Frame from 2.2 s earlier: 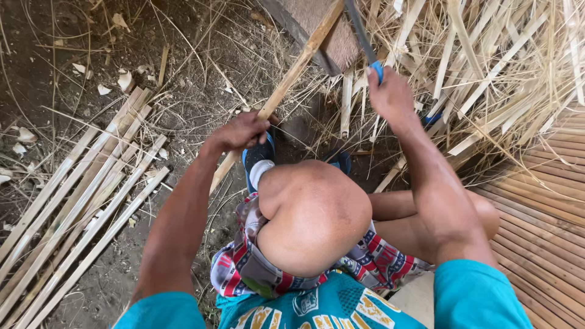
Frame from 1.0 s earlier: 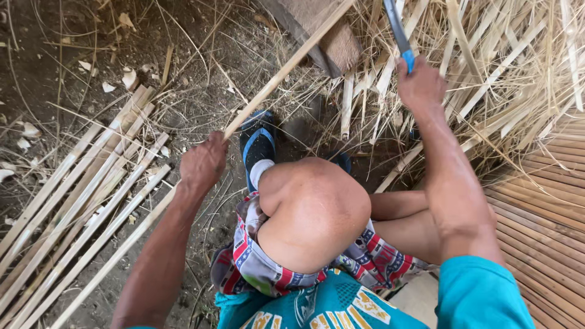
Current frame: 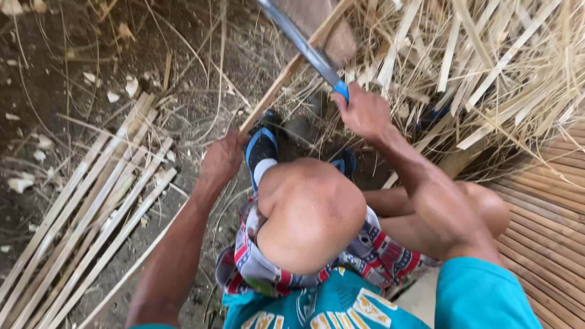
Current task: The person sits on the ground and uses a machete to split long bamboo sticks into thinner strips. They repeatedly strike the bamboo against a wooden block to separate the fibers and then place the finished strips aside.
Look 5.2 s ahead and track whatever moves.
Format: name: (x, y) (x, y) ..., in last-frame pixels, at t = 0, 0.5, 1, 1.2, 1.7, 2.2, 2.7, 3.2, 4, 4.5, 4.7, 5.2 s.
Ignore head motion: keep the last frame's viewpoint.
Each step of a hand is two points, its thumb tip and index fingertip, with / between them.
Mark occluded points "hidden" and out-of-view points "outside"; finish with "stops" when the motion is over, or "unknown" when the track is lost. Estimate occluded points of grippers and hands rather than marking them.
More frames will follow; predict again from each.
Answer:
blue-handled machete: (306, 48) (303, 39) (334, 32) (289, 60) (368, 31) (322, 40) (308, 29) (293, 75) (348, 24) (273, 106) (409, 7) (268, 100)
long bamboo strip: (245, 128) (237, 129) (246, 122) (251, 111) (251, 124) (248, 124) (276, 75) (240, 116) (237, 125) (232, 127) (227, 131) (241, 124)
left hand: (242, 139)/(236, 137) (234, 142)/(229, 139) (240, 132)/(238, 124) (242, 123)/(243, 116) (249, 137)/(238, 116) (244, 141)/(240, 135) (269, 86)/(266, 75) (232, 135)/(229, 133) (236, 142)/(226, 133) (228, 137)/(224, 135) (224, 148)/(218, 136) (237, 137)/(235, 138)
right hand: (328, 100)/(344, 100) (343, 97)/(359, 94) (358, 86)/(372, 85) (330, 106)/(343, 108) (378, 70)/(391, 79) (350, 94)/(367, 94) (331, 89)/(347, 91) (353, 102)/(353, 96) (359, 65)/(376, 63) (342, 116)/(343, 106) (401, 44)/(411, 52) (320, 117)/(335, 110)

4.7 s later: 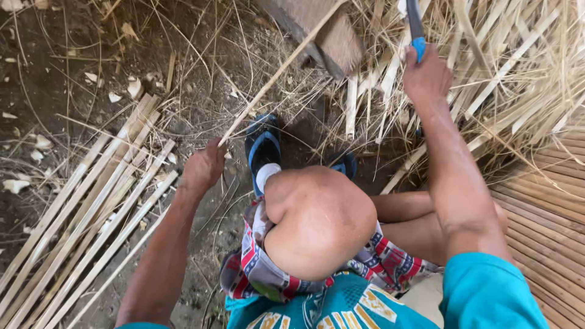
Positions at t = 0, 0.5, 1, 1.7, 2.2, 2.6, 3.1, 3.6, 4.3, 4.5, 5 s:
blue-handled machete: (413, 18) (271, 104) (381, 30) (386, 22) (421, 13) (385, 21) (357, 32) (341, 22) (258, 115) (334, 35) (269, 113)
long bamboo strip: (229, 134) (243, 128) (262, 86) (246, 106) (280, 107) (278, 93) (253, 101) (228, 131) (248, 111) (244, 127) (239, 131)
left hand: (226, 151)/(220, 139) (239, 141)/(237, 141) (262, 90)/(252, 90) (249, 117)/(240, 105) (272, 120)/(267, 112) (272, 102)/(266, 95) (240, 122)/(245, 109) (223, 148)/(220, 147) (244, 124)/(239, 128) (244, 134)/(239, 141) (231, 151)/(228, 156)
right hand: (405, 54)/(414, 62) (323, 123)/(338, 117) (385, 63)/(395, 71) (389, 56)/(404, 66) (409, 44)/(420, 45) (390, 50)/(393, 64) (365, 77)/(374, 81) (353, 64)/(373, 55) (307, 140)/(323, 125) (348, 88)/(360, 92) (327, 134)/(342, 129)

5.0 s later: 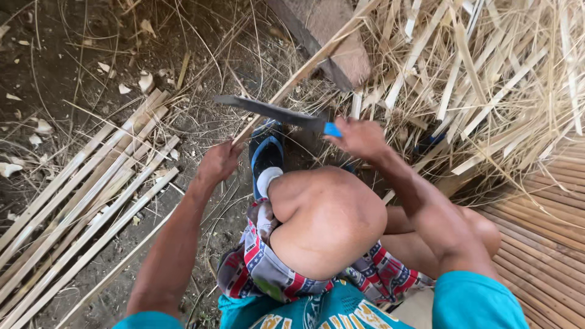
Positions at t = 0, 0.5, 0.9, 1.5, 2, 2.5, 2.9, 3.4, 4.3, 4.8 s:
blue-handled machete: (279, 113) (287, 89) (396, 45) (301, 74) (395, 22) (429, 11) (441, 7) (338, 41) (308, 73) (296, 85)
long bamboo strip: (247, 130) (254, 111) (231, 131) (277, 99) (280, 103) (268, 101) (276, 96) (261, 117) (271, 114) (282, 103)
left hand: (238, 148)/(234, 153) (247, 120)/(241, 121) (196, 165)/(194, 161) (271, 109)/(264, 107) (276, 124)/(278, 125) (321, 73)/(323, 74) (331, 63)/(332, 63) (252, 129)/(246, 125) (266, 124)/(261, 131) (280, 108)/(275, 118)
right hand: (334, 138)/(348, 135) (330, 122)/(343, 120) (391, 86)/(395, 97) (345, 118)/(359, 116) (387, 54)/(392, 63) (425, 54)/(424, 68) (430, 43)/(425, 53) (349, 93)/(365, 86) (338, 125)/(351, 114) (343, 125)/(356, 117)

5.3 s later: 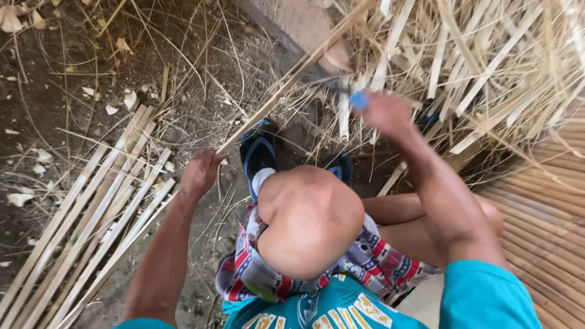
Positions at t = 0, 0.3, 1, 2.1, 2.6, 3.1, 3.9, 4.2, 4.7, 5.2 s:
blue-handled machete: (320, 78) (279, 60) (346, 32) (307, 48) (303, 48) (364, 32) (421, 29) (269, 115) (357, 44) (354, 14)
long bamboo strip: (233, 139) (249, 117) (223, 143) (223, 148) (249, 119) (235, 126) (231, 126) (228, 135) (228, 137) (202, 174)
left hand: (219, 158)/(220, 156) (241, 138)/(235, 130) (220, 155)/(213, 153) (268, 102)/(258, 99) (242, 124)/(237, 146) (231, 133)/(232, 142) (230, 134)/(230, 137) (224, 133)/(224, 129) (224, 141)/(220, 145) (264, 112)/(253, 112)
right hand: (352, 103)/(362, 94) (323, 112)/(336, 107) (354, 68)/(366, 66) (332, 99)/(346, 98) (338, 104)/(349, 101) (371, 71)/(382, 71) (401, 64)/(404, 71) (323, 127)/(335, 122) (368, 97)/(376, 96) (363, 74)/(375, 62)

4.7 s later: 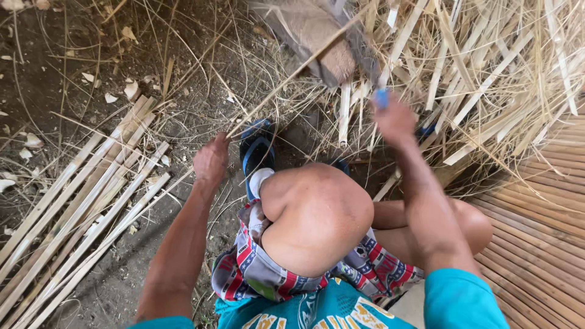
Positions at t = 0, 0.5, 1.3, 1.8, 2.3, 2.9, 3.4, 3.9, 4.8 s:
blue-handled machete: (364, 53) (363, 24) (239, 98) (251, 82) (245, 44) (257, 39) (290, 88) (333, 84) (331, 35)
long bamboo strip: (229, 135) (198, 181) (106, 250) (80, 236) stops
bunch of bamboo shavings: hidden hidden (188, 17) (188, 17) (188, 17) (228, 56) (255, 123) (243, 29) (281, 50)
left hand: (226, 139)/(222, 142) (271, 111)/(260, 111) (193, 168)/(187, 168) (169, 135)/(136, 112) (164, 8)/outside (219, 58)/(200, 28) (240, 147)/(226, 118) (226, 64)/(226, 49) (275, 62)/(270, 66)
right hand: (371, 104)/(379, 104) (368, 81)/(380, 71) (281, 150)/(287, 138) (276, 126)/(284, 120) (269, 95)/(280, 91) (278, 95)/(288, 92) (298, 137)/(307, 135) (329, 140)/(336, 141) (343, 101)/(348, 102)

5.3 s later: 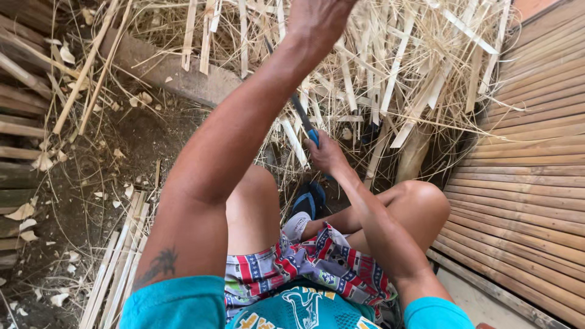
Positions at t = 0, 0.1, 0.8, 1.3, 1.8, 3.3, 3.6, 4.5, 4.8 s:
blue-handled machete: (300, 110) (298, 109) (216, 85) (215, 83) (255, 85) (264, 101) (260, 89) (223, 119) (216, 120)
long bamboo strip: (106, 66) (106, 66) (106, 66) (175, 49) (185, 44) (247, 101) stops
right hand: (306, 141)/(310, 144) (305, 140)/(312, 144) (246, 130)/(255, 130) (243, 124)/(252, 127) (269, 128)/(274, 130) (284, 144)/(290, 132) (290, 135)/(297, 118) (266, 138)/(280, 131) (266, 147)/(278, 132)

